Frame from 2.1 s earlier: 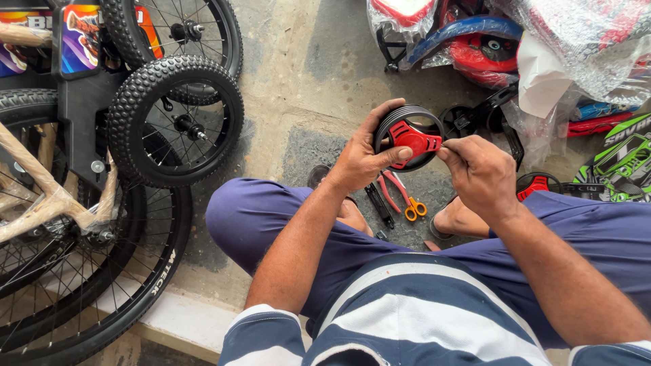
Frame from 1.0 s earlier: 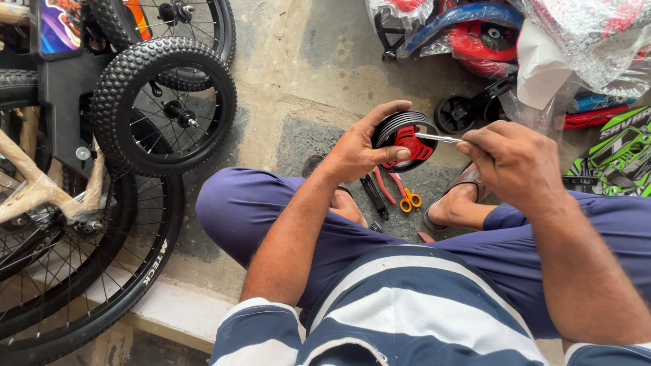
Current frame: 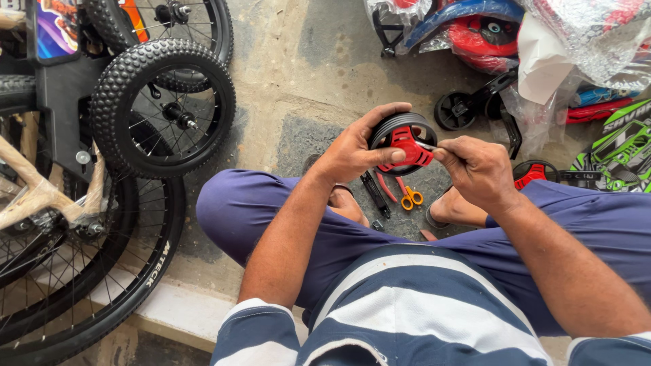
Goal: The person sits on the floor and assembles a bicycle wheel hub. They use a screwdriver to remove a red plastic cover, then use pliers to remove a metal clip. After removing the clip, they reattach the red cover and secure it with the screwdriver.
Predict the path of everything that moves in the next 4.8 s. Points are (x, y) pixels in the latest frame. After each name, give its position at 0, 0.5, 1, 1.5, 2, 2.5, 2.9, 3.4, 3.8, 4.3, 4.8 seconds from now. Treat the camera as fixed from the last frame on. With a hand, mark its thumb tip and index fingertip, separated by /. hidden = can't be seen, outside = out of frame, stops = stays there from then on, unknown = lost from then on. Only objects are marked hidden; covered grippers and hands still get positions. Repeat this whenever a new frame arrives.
small black plastic training wheel: (403, 142) (400, 142) (404, 155) (405, 165) (407, 159) (417, 145) (416, 142) (407, 148) (376, 117) (390, 124) (404, 148)
red three-armed plastic hub cover: (407, 150) (402, 148) (405, 159) (408, 170) (414, 166) (424, 147) (422, 148) (410, 152) (378, 121) (394, 129) (412, 148)
red-handled screwdriver: (439, 151) (448, 135) (449, 142) (448, 160) (456, 144) (472, 142) (462, 133) (457, 129) (433, 148) (442, 136) (455, 154)
left hand: (404, 157)/(407, 107) (405, 156)/(402, 107) (405, 168)/(409, 121) (406, 184)/(415, 130) (406, 171)/(411, 120) (414, 169)/(398, 111) (418, 181)/(413, 126) (413, 162)/(402, 145) (382, 114)/(373, 118) (393, 123)/(387, 129) (406, 144)/(403, 144)
right hand: (433, 152)/(439, 146) (447, 140)/(456, 132) (448, 151)/(458, 146) (447, 166)/(453, 160) (455, 149)/(460, 147) (445, 140)/(437, 126) (435, 136)/(434, 125) (432, 134)/(430, 125) (434, 157)/(432, 139) (433, 147)/(433, 134) (431, 143)/(417, 131)

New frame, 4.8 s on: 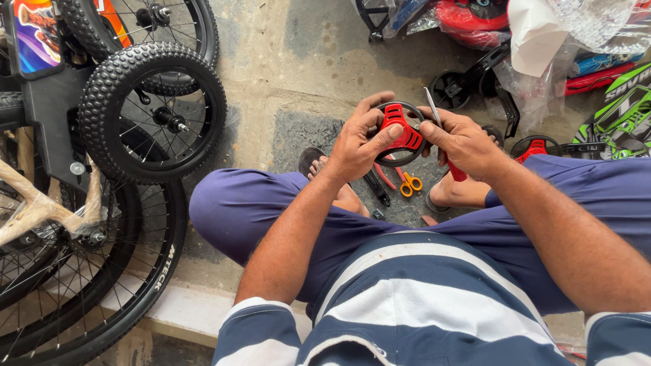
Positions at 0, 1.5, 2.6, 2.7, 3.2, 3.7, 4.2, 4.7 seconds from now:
small black plastic training wheel: (396, 133) (380, 117) (376, 117) (353, 103) (350, 97) (360, 92) (383, 100) (403, 141)
red three-armed plastic hub cover: (398, 131) (385, 117) (418, 92) (431, 79) (405, 140) stops
red-handled screwdriver: (444, 134) (414, 168) (457, 100) (463, 92) (418, 144) (415, 149) stops
black metal bracket with axle bolt: (376, 186) (376, 186) (376, 186) (376, 186) (376, 186) (362, 176) (428, 90) (379, 79)
left hand: (397, 129)/(394, 128) (387, 116)/(381, 127) (378, 105)/(375, 108) (359, 96)/(356, 97) (346, 102)/(341, 81) (347, 93)/(335, 72) (363, 83)/(366, 72) (396, 117)/(402, 100)
right hand: (423, 125)/(409, 115) (402, 137)/(408, 138) (435, 90)/(439, 88) (441, 79)/(446, 79) (413, 139)/(417, 134) (346, 158)/(339, 145) (426, 101)/(424, 90) (420, 125)/(422, 116)

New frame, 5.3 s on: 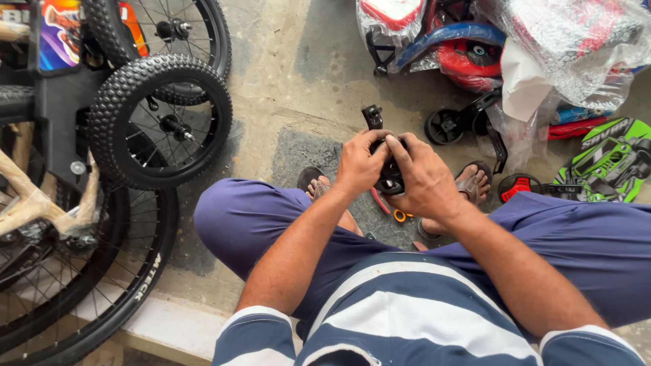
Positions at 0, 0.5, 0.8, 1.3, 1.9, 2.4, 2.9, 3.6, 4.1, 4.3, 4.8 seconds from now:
small black plastic training wheel: (392, 168) (458, 142) (444, 142) (430, 151) (421, 139) (403, 142) (406, 126) (394, 140) stops
black metal bracket with axle bolt: (376, 130) (393, 132) (405, 146) (408, 158) (374, 184) (363, 197) (369, 186) (335, 174) stops
left hand: (390, 141)/(390, 132) (396, 141)/(389, 116) (399, 155)/(407, 131) (393, 166)/(410, 141) (404, 170)/(406, 145) (400, 154)/(389, 142) (402, 142)/(398, 127) (373, 127)/(377, 123) (382, 122)/(381, 123) stops
right hand: (389, 193)/(394, 135) (490, 146)/(452, 120) (431, 179)/(464, 108) (404, 189)/(451, 129) (450, 133)/(451, 153) (402, 196)/(407, 184) (421, 164)/(423, 162) (415, 156)/(419, 158) (411, 154)/(418, 156) (416, 154)/(423, 156) (408, 158)/(414, 153)

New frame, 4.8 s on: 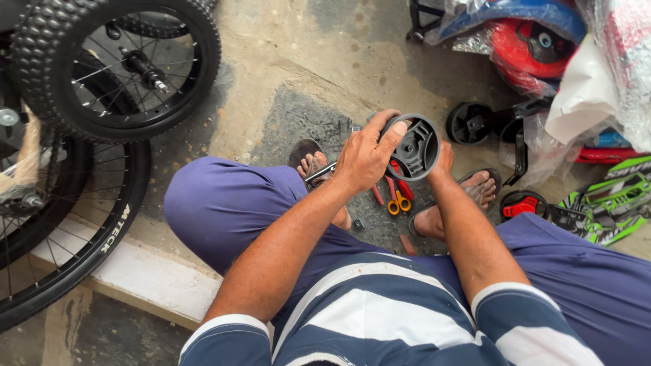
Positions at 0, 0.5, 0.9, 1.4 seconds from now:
small black plastic training wheel: (409, 147) (406, 146) (411, 152) (418, 161)
small metal washer: hidden hidden (444, 128) (420, 164)
left hand: (401, 125)/(396, 114) (398, 124)/(393, 112) (406, 126)/(400, 112) (420, 139)/(413, 122)
right hand: (419, 141)/(427, 135) (422, 138)/(433, 140) (444, 124)/(451, 119) (425, 164)/(426, 155)

